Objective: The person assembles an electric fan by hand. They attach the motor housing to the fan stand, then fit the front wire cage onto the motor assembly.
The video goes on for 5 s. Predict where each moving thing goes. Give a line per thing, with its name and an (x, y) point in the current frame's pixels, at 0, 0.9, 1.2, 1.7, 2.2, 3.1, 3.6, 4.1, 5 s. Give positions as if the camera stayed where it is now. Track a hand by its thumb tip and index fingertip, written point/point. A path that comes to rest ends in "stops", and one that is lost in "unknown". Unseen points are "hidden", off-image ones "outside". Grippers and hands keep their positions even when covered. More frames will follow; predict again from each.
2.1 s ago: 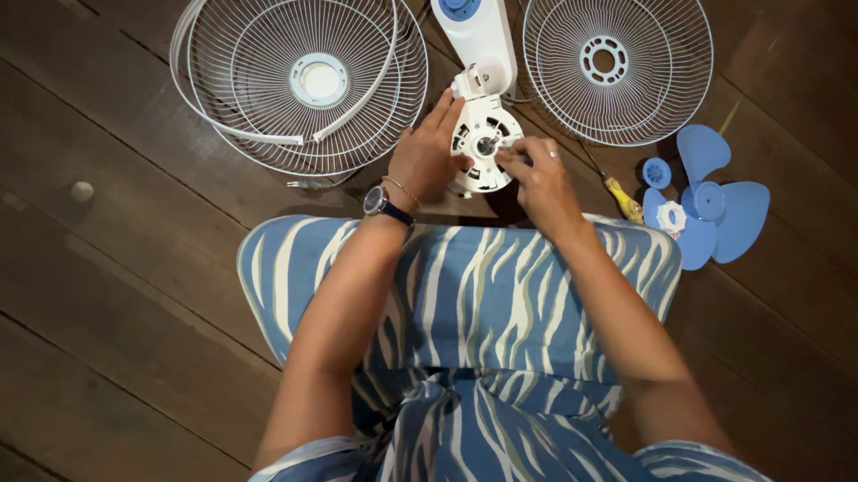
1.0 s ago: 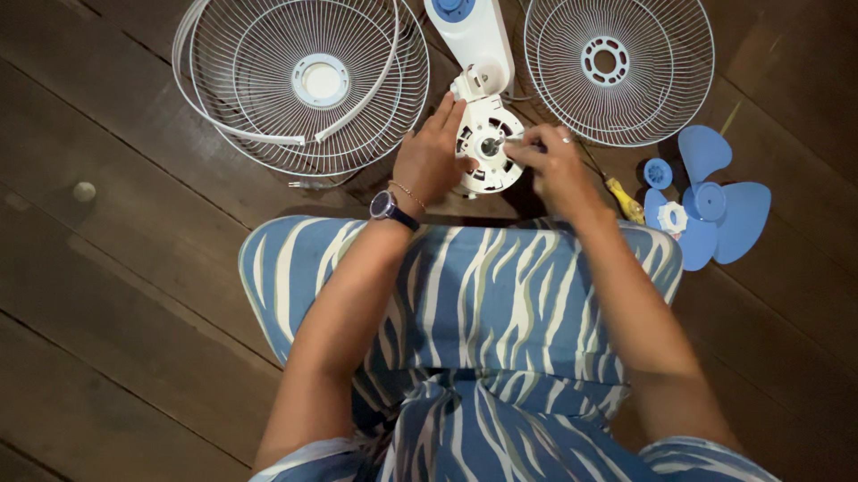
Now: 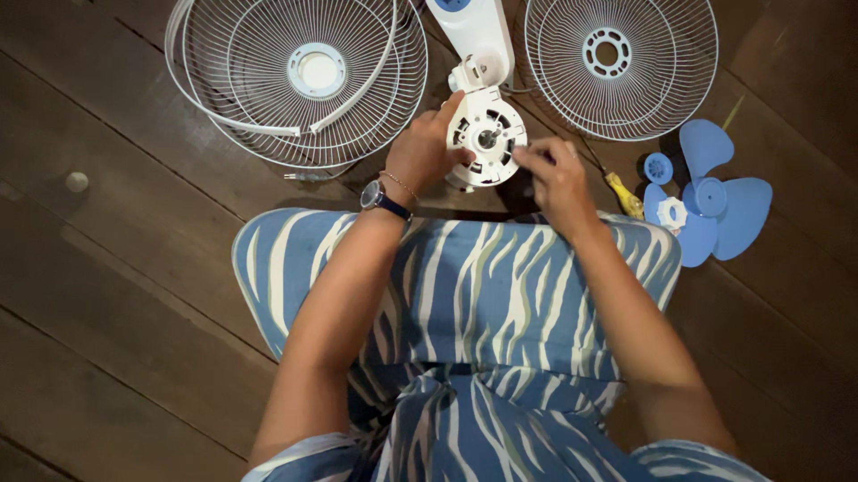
gray-purple cleaning rag: (526, 181) (524, 186) (516, 202) (518, 200) (523, 188) (519, 195) (511, 204) (509, 207) (508, 197)
right hand: (538, 172)/(514, 152) (541, 176)/(514, 157) (531, 197)/(500, 180) (536, 193)/(504, 174) (538, 179)/(513, 160) (538, 184)/(509, 161) (533, 192)/(498, 177) (530, 196)/(497, 179) (514, 179)/(504, 160)

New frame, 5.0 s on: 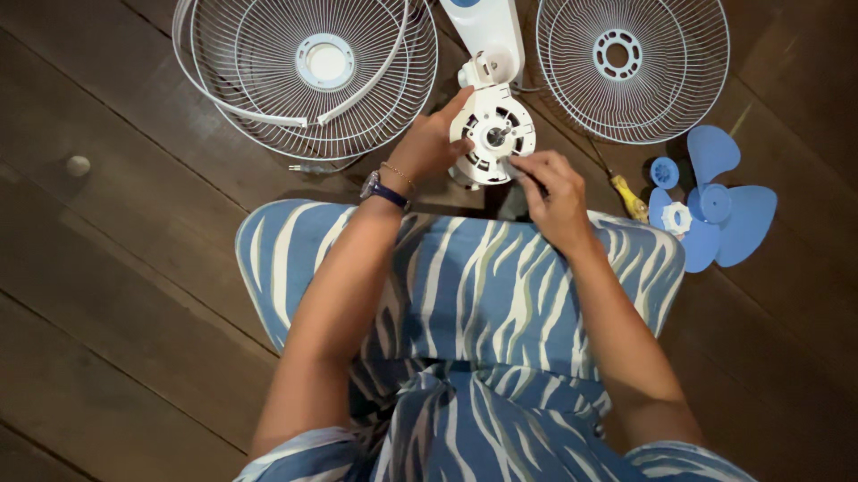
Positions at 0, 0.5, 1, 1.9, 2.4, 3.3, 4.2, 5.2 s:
left hand: (469, 148)/(469, 85) (471, 149)/(473, 86) (472, 148)/(471, 83) (462, 154)/(471, 83) (465, 155)/(471, 84) (465, 133)/(470, 104) (458, 120)/(475, 112) (464, 145)/(475, 125)
right hand: (521, 176)/(513, 157) (520, 198)/(495, 177) (520, 165)/(511, 148) (521, 180)/(493, 164) (522, 185)/(497, 166) (537, 162)/(516, 145) (528, 169)/(508, 153) (499, 185)/(486, 170)

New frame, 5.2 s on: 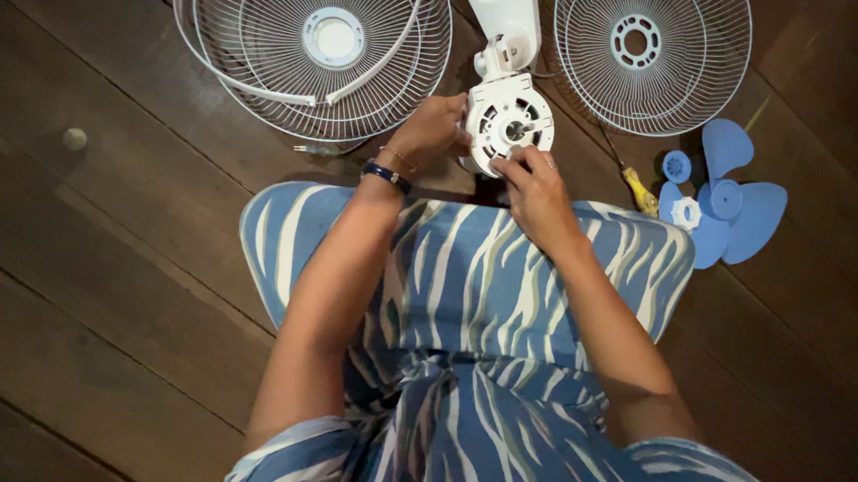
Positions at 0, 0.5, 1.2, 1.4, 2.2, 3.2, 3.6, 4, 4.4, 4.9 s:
right hand: (506, 179)/(493, 162) (517, 182)/(503, 167) (517, 179)/(501, 165) (507, 169)/(502, 155) (495, 164)/(487, 140) (512, 184)/(494, 170) (499, 182)/(485, 165) (500, 173)/(481, 154) (505, 168)/(497, 151) (500, 172)/(486, 153)

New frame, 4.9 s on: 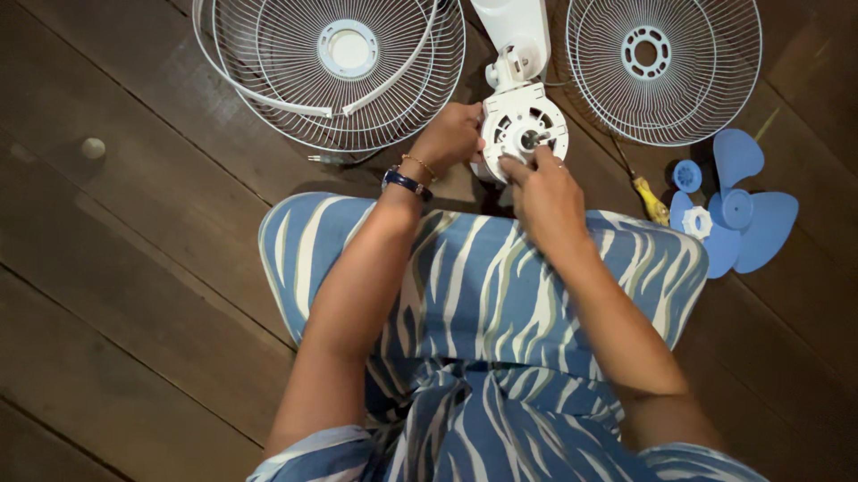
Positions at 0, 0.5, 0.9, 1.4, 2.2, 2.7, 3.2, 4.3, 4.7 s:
white wire fan guard with open hub: (646, 52) (646, 52) (646, 52) (646, 52) (646, 52) (646, 52) (646, 52) (646, 52) (674, 55)
gray-purple cleaning rag: (508, 191) (503, 175) (579, 182) (546, 118) (543, 119) (545, 114) (517, 117) (599, 164) (584, 169)
left hand: (480, 132)/(498, 122) (487, 137)/(498, 125) (486, 139)/(497, 114) (485, 137)/(494, 104) (486, 140)/(497, 103) (486, 138)/(496, 94) (486, 137)/(499, 101) (472, 114)/(476, 82) (482, 97)/(483, 71)
right hand: (515, 181)/(500, 162) (505, 177)/(497, 160) (584, 152)/(570, 137) (547, 122)/(507, 126) (541, 130)/(503, 118) (559, 116)/(509, 117) (533, 122)/(488, 134) (649, 106)/(624, 112) (621, 124)/(607, 131)

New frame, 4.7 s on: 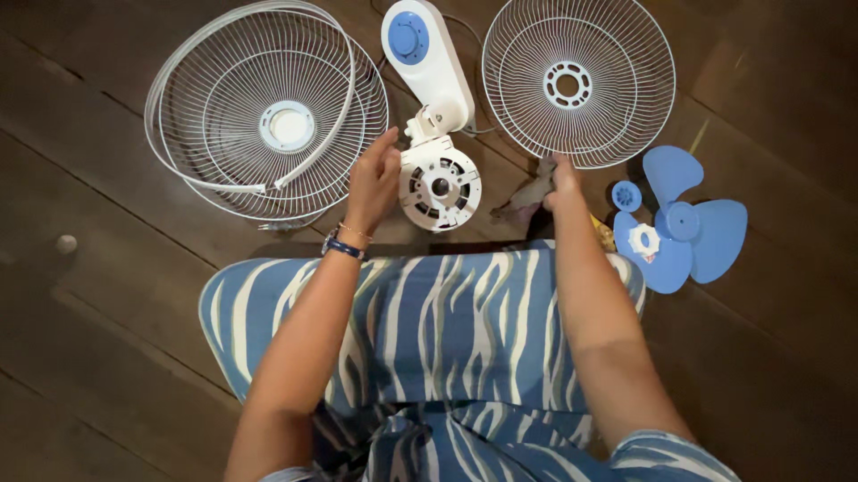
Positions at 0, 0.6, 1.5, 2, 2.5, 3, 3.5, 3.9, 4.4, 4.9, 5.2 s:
white wire fan guard with open hub: (567, 84) (533, 37) (490, 47) (515, 117) (505, 209) stops
gray-purple cleaning rag: (532, 194) (557, 203) (598, 211) (611, 199) (530, 224) (522, 203) (523, 201) (527, 229) (548, 228) (547, 216) (550, 240)
left hand: (394, 153)/(393, 130) (403, 137)/(388, 107) (390, 129)/(392, 109) (418, 164)/(405, 131) (407, 234)/(399, 158) (422, 197)/(424, 142) (417, 203)/(419, 148) (423, 197)/(421, 148) (418, 200)/(419, 149) (418, 207)/(420, 151) (416, 211)/(418, 152)
right hand: (555, 148)/(545, 156) (572, 154)/(558, 160) (605, 183)/(618, 159) (644, 177)/(654, 144) (526, 198)/(531, 181) (512, 196)/(509, 183) (516, 200)/(514, 182) (509, 233)/(494, 231) (500, 248)/(486, 238) (516, 217)/(506, 194) (514, 262)/(489, 248)

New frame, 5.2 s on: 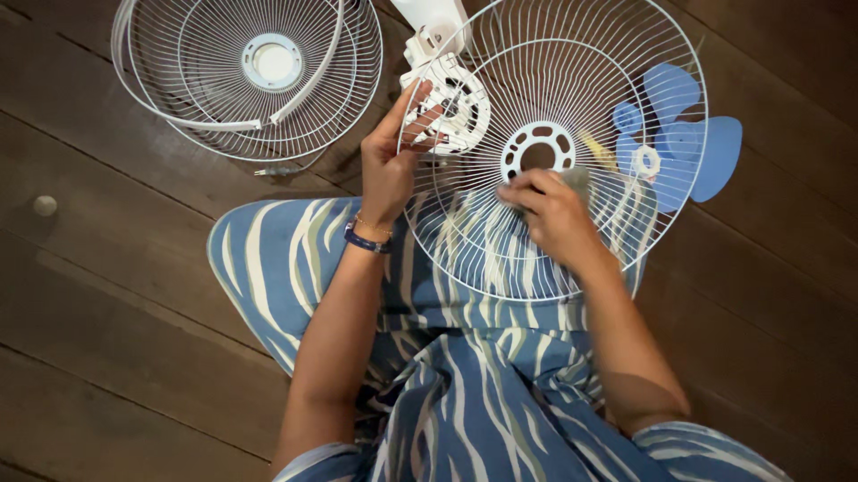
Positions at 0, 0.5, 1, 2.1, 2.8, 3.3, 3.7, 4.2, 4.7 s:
white wire fan guard with open hub: (538, 158) (538, 159) (541, 161) (538, 160) (533, 160) (529, 112) (532, 120) (534, 121) (541, 119)
gray-purple cleaning rag: (566, 183) (573, 176) (560, 196) (534, 194) (524, 188) (523, 150) (528, 170) (530, 199) (512, 171)
left hand: (415, 154)/(417, 82) (416, 153)/(418, 86) (415, 156)/(418, 84) (415, 157)/(414, 88) (415, 149)/(414, 89) (414, 142)/(394, 85) (419, 148)/(400, 85) (419, 152)/(403, 85) (427, 147)/(412, 88)
right hand: (525, 208)/(498, 194) (521, 176)/(510, 153) (569, 157)/(562, 130) (527, 199)/(500, 172) (528, 211)/(494, 182) (529, 168)/(514, 138) (523, 165)/(517, 144) (473, 205)/(453, 184) (501, 170)/(489, 151)

